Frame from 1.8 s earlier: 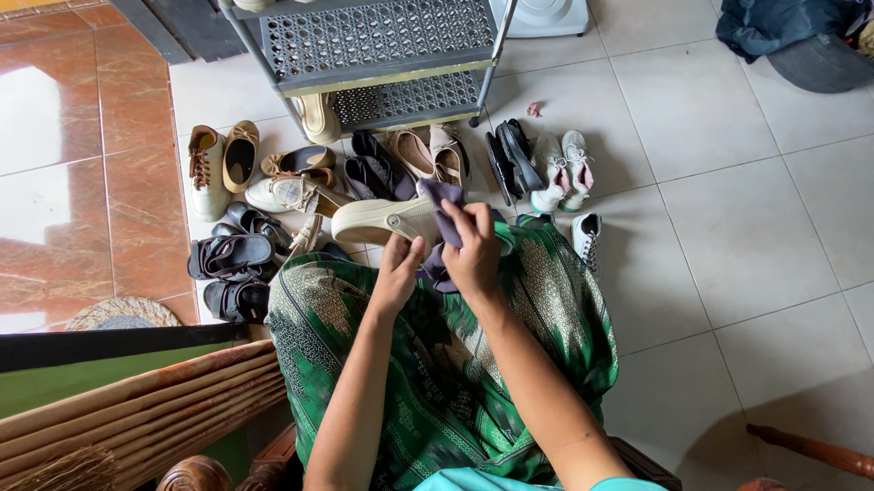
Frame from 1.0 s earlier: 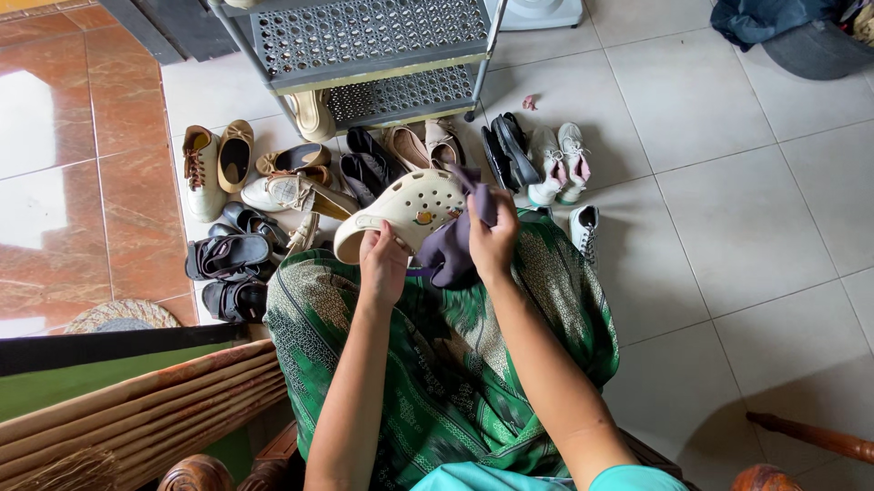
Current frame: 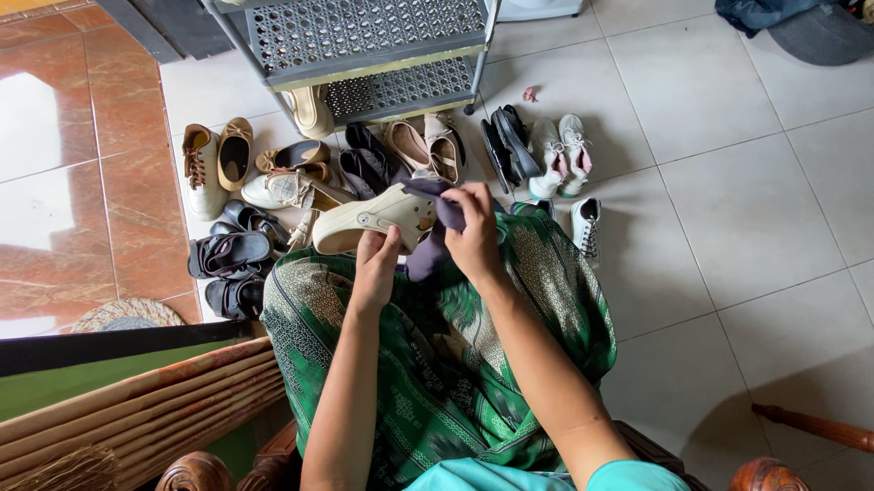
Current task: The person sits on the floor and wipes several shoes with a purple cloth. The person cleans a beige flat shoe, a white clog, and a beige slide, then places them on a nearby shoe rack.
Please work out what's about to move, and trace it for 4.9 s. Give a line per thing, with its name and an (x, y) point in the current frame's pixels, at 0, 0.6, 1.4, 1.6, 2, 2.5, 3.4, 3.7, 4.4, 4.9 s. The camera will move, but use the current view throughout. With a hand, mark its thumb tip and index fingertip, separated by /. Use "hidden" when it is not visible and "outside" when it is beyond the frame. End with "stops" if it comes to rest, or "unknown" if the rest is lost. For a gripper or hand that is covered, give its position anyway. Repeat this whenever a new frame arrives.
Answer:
white clog: (381, 218) (393, 203) (396, 200) (397, 200) (400, 201) (399, 208) (401, 222) (395, 217) (380, 225) (391, 218)
purple cloth: (437, 222) (433, 226) (431, 228) (428, 240) (420, 242) (458, 222) (450, 222) (464, 228) (420, 213) (447, 227)
left hand: (393, 228)/(399, 213) (381, 222)/(393, 198) (373, 224)/(386, 199) (380, 227)/(388, 202) (385, 227)/(393, 204) (389, 228)/(395, 206) (428, 240)/(432, 230) (404, 236)/(406, 217) (394, 229)/(401, 214) (391, 228)/(398, 214)
right hand: (443, 213)/(446, 199) (426, 230)/(434, 221) (426, 234)/(430, 225) (426, 240)/(424, 229) (429, 239)/(425, 229) (466, 204)/(470, 195) (457, 210)/(457, 207) (480, 201)/(486, 195) (419, 234)/(435, 204) (454, 221)/(458, 197)

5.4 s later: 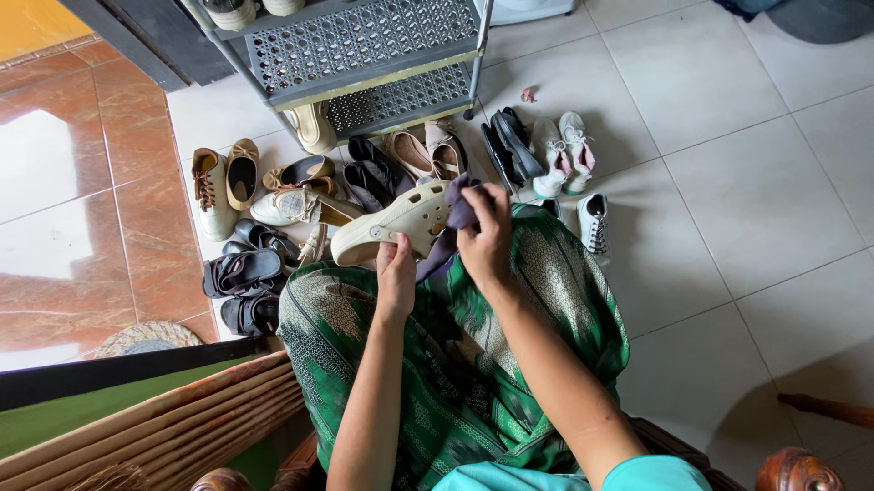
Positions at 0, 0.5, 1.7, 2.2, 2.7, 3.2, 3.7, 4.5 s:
white clog: (399, 221) (393, 222) (385, 216) (398, 213) (400, 218) (397, 222) (400, 212) (413, 196)
purple cloth: (455, 220) (455, 206) (447, 212) (427, 219) (428, 223) (432, 228) (431, 232) (445, 215)
left hand: (402, 235)/(404, 214) (404, 235)/(408, 218) (380, 232)/(389, 215) (374, 231)/(392, 214) (395, 234)/(411, 225) (400, 234)/(415, 225) (368, 234)/(387, 214) (374, 225)/(391, 202)
right hand: (455, 214)/(461, 191) (457, 217)/(452, 193) (456, 224)/(451, 196) (425, 227)/(422, 205) (440, 229)/(432, 203) (445, 231)/(438, 202) (433, 246)/(435, 216) (443, 212)/(454, 185)

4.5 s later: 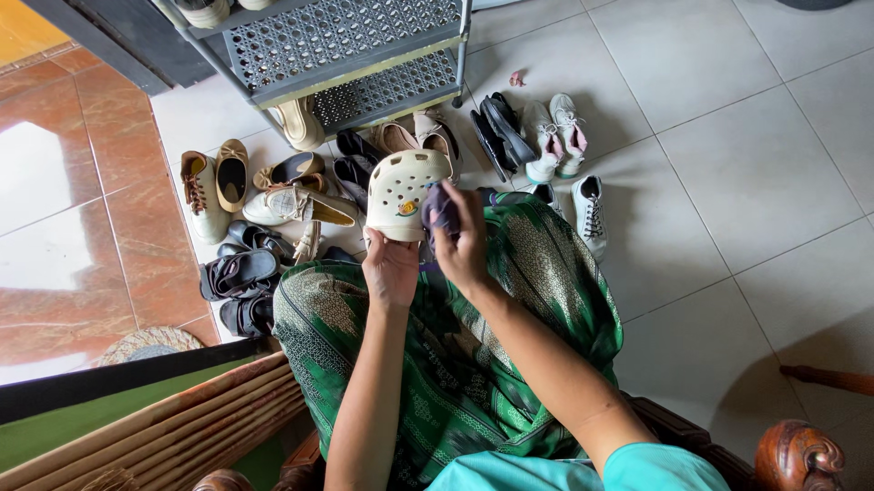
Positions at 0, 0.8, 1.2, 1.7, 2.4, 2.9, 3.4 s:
white clog: (406, 195) (397, 192) (396, 193) (403, 202) (399, 211) (399, 218) (391, 228)
purple cloth: (438, 214) (432, 220) (430, 220) (437, 216) (459, 222) (455, 215) (425, 237)
left hand: (367, 227)/(383, 202) (363, 225)/(381, 197) (363, 228)/(382, 207) (401, 230)/(408, 209) (403, 235)/(403, 215) (410, 241)/(409, 221) (405, 238)/(404, 216)
right hand: (436, 211)/(446, 183) (422, 223)/(440, 182) (420, 226)/(431, 191) (432, 220)/(436, 190) (462, 202)/(463, 172) (450, 213)/(448, 187) (424, 247)/(412, 218)

